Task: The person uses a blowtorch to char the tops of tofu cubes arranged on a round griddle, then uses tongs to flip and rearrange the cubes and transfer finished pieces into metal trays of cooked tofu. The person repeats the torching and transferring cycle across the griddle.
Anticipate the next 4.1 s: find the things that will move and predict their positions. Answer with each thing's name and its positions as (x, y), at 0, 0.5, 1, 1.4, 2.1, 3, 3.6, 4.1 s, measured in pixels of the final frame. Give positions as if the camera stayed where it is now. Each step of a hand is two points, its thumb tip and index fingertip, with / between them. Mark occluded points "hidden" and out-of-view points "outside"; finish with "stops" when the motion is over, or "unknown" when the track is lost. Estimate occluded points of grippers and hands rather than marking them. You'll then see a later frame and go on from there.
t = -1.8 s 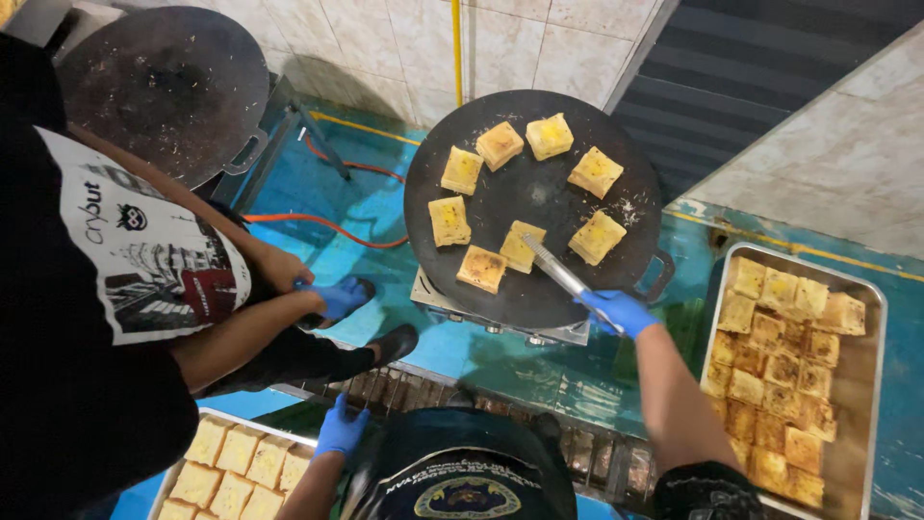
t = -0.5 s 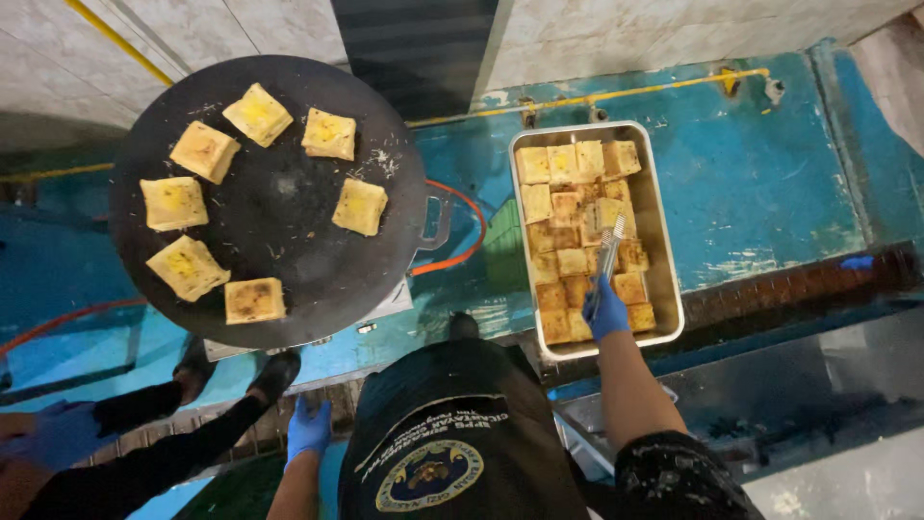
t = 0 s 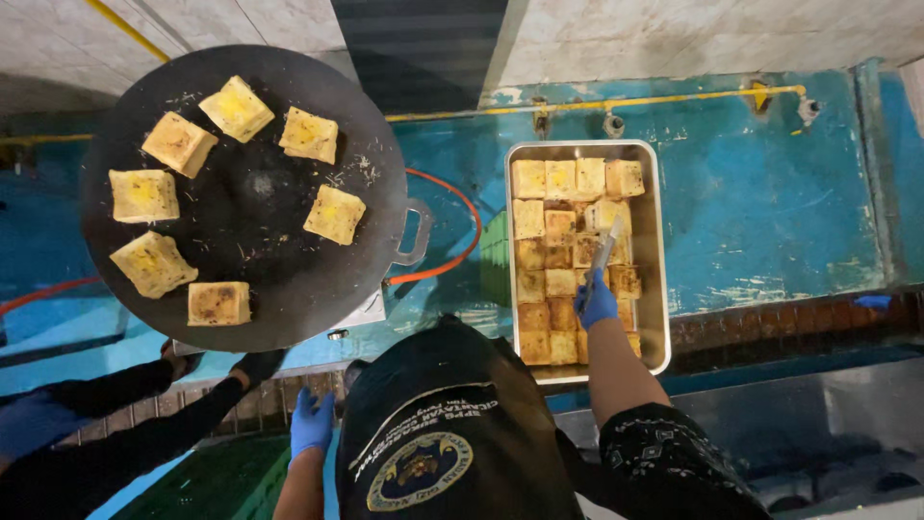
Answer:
metal tongs: (602, 257) (642, 255) (628, 229) (628, 237) (619, 241) (574, 276) (417, 224) (403, 210)
left hand: (334, 389)/(305, 380) (338, 399)/(319, 398) (354, 386)/(324, 371) (353, 375)/(323, 362) (356, 369)/(326, 354) (362, 365)/(331, 355) (329, 378)/(302, 373) (319, 379)/(304, 373)
right hand: (599, 258)/(583, 266) (650, 273)/(649, 277) (641, 246)/(642, 248) (630, 258)/(639, 252) (619, 264)/(620, 263) (574, 299)/(560, 316) (451, 232)/(452, 240) (429, 221)/(431, 227)

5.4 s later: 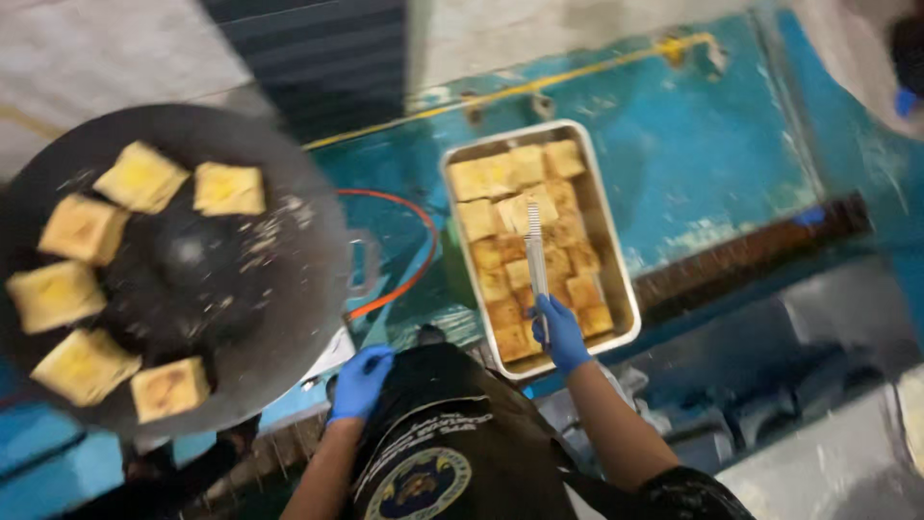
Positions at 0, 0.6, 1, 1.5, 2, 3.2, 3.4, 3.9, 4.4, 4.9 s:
metal tongs: (537, 261) (546, 226) (558, 241) (565, 234) (567, 236) (308, 181) (296, 178) (292, 196) (476, 252) (517, 304)
pale yellow tofu square: (531, 211) (572, 199) (569, 197) (564, 194) (569, 196) hidden hidden hidden (563, 196) (563, 196)
pale yellow tofu square: (230, 189) (230, 189) (230, 189) (230, 189) (230, 189) (217, 181) (209, 179) (208, 172) (431, 204) (500, 261)
left hand: (390, 359)/(390, 351) (353, 395)/(351, 385) (336, 413)/(332, 405) (325, 409)/(321, 402) (334, 415)/(331, 410) (306, 485)/(302, 482) (295, 489)/(293, 487) (278, 456)/(276, 453) (324, 399)/(321, 396) (342, 392)/(335, 388)
right hand: (543, 297)/(534, 303) (550, 204)/(536, 212) (559, 265)/(550, 277) (557, 250)/(552, 257) (561, 253)/(553, 262) (332, 182)/(342, 193) (321, 183)/(328, 193) (326, 211)/(319, 211) (505, 292)/(500, 299) (528, 329)/(524, 337)

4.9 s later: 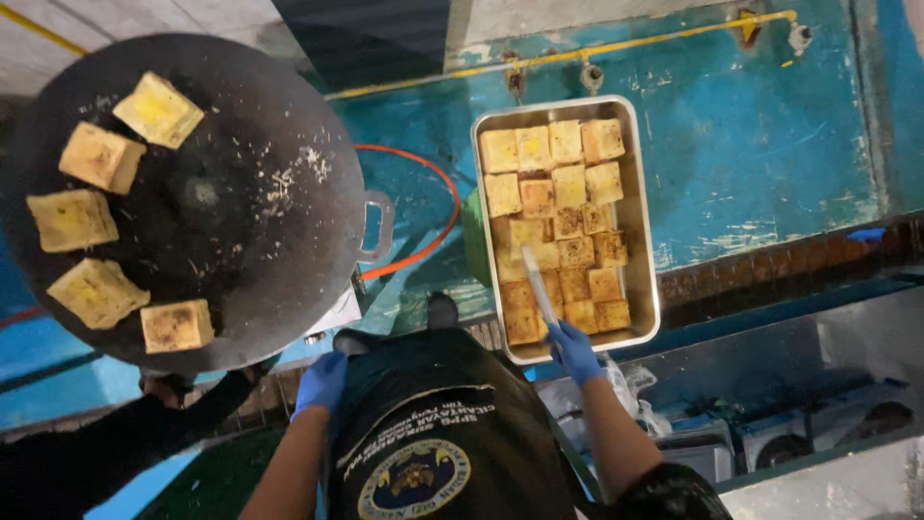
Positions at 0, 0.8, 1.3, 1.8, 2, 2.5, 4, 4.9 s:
metal tongs: (540, 290) (549, 265) (298, 211) (212, 142) (189, 135) (163, 138) (276, 171) (271, 161)
pale yellow tofu square: (528, 243) (492, 242) stops
pale yellow tofu square: (157, 110) (157, 110) (157, 110) (157, 110) (113, 90) (94, 82) (184, 129) (211, 131)
left hand: (346, 356)/(341, 350) (346, 360)/(340, 357) (303, 408)/(300, 405) (271, 468)/(270, 466) (257, 465)/(257, 462) (235, 452)/(238, 450) (267, 320)/(270, 306) (305, 353)/(303, 341)
right hand: (547, 318)/(542, 326) (560, 296)/(547, 306) (329, 232)/(347, 251) (224, 160)/(247, 180) (206, 155)/(221, 172) (181, 161)/(185, 184) (311, 200)/(318, 166) (299, 188)/(313, 175)

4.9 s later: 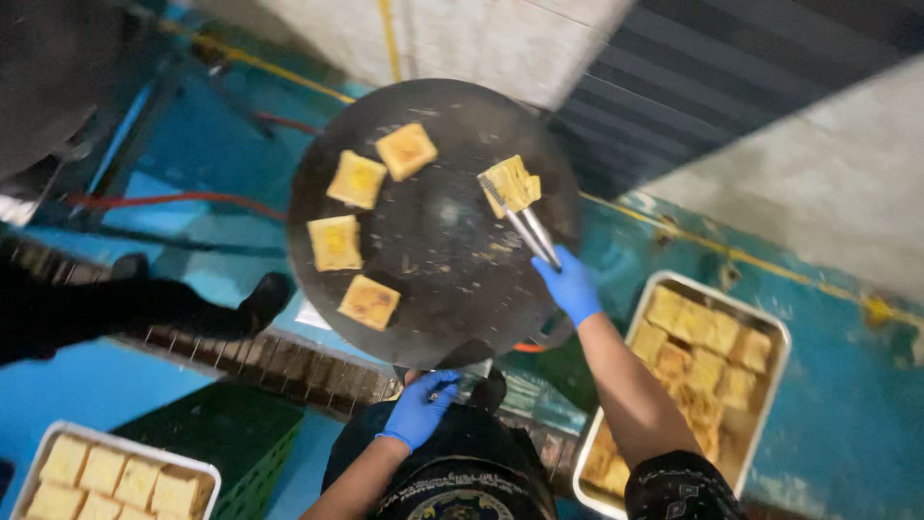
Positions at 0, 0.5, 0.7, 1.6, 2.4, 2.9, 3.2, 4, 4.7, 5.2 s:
metal tongs: (524, 227) (656, 464) (660, 472) (656, 454) (598, 377) (482, 212) (473, 179) (438, 163) (427, 172) (502, 213)
pale yellow tofu square: (510, 186) (685, 446) (688, 451) (669, 414) stops
golden tofu square: (406, 150) (406, 150) (406, 150) (406, 150) (406, 150) (406, 150) (406, 150) (382, 134) (373, 136) (465, 149)
left hand: (452, 391)/(453, 379) (499, 441)/(503, 434) (513, 457)/(516, 450) (544, 464)/(544, 457) (541, 440)/(540, 429) (478, 408)/(479, 397) (436, 382)/(438, 372) (376, 304)/(383, 294) (358, 304)/(367, 293) (394, 341)/(403, 329)
right hand: (534, 260)/(545, 254) (641, 505)/(629, 493) (658, 497)/(636, 489) (652, 473)/(635, 473) (602, 433)/(589, 422) (497, 231)/(489, 238) (492, 201)/(489, 205) (460, 182)/(462, 187) (451, 192)/(446, 197) (513, 248)/(500, 243)

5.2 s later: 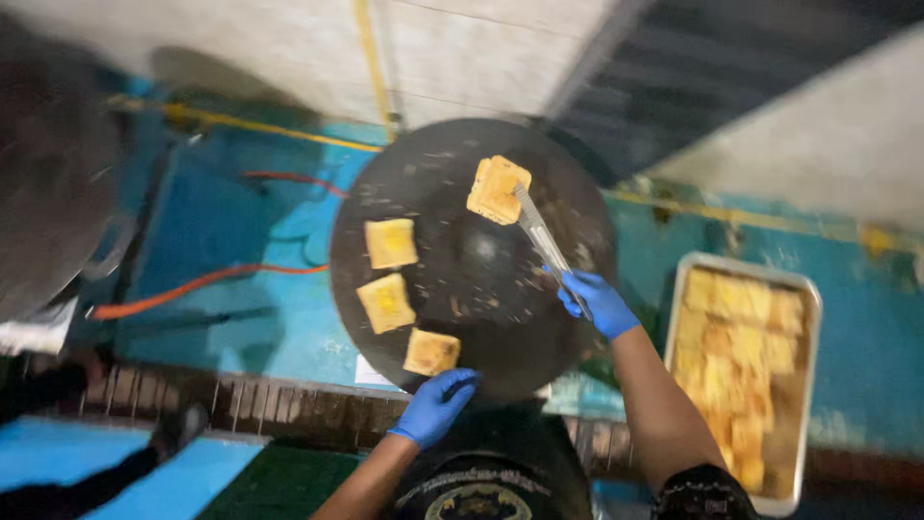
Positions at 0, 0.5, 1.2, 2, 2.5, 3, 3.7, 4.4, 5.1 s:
metal tongs: (544, 243) (753, 452) (790, 428) (770, 439) (790, 435) (794, 429) (489, 308) (449, 273) (557, 314)
golden tofu square: (498, 189) (754, 394) (761, 398) (759, 390) stops
pale yellow tofu square: (391, 243) (391, 243) (391, 243) (391, 243) (391, 243) (391, 243) (391, 243) (408, 231) (532, 262)
left hand: (472, 390)/(475, 375) (595, 443)/(599, 434) (599, 462)/(596, 450) (618, 468)/(614, 459) (620, 468)/(617, 457) (608, 459)/(605, 447) (510, 390)/(509, 381) (400, 244)/(387, 234) (509, 366)/(515, 359)
right hand: (564, 275)/(547, 270) (755, 494)/(737, 484) (804, 455)/(801, 446) (759, 444)/(738, 462) (776, 452)/(782, 450) (793, 470)/(790, 439) (516, 331)/(513, 341) (476, 292)/(476, 304) (580, 358)/(578, 358)

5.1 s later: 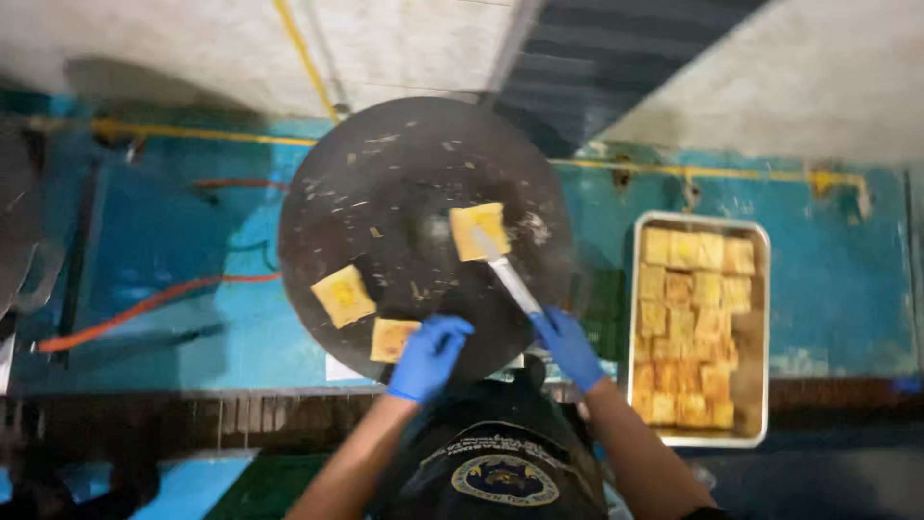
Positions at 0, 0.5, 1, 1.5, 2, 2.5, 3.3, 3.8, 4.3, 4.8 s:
metal tongs: (510, 279) (749, 402) (762, 368) (771, 386) (766, 368) (765, 394) (477, 345) (460, 346) (563, 387) (670, 435)
pale yellow tofu square: (479, 231) (751, 364) (746, 335) (746, 338) (753, 334) (743, 334) stops
browned tofu square: (393, 341) (393, 341) (393, 341) (393, 341) (393, 341) (393, 341) (405, 335) (407, 330) (533, 340) (679, 383)
left hand: (460, 333)/(464, 325) (601, 388)/(605, 378) (660, 427)/(660, 416) (688, 430)/(686, 418) (687, 429)/(684, 417) (589, 394)/(589, 383) (392, 342)/(377, 331) (397, 345)/(385, 331) (502, 349)/(497, 330) (636, 391)/(630, 356)
right hand: (536, 317)/(535, 318) (750, 439)/(740, 447) (777, 391)/(770, 400) (774, 403)/(765, 421) (764, 376)/(752, 394) (763, 413)/(745, 431) (521, 362)/(522, 369) (501, 370)/(503, 378) (596, 436)/(585, 434) (676, 478)/(662, 477)

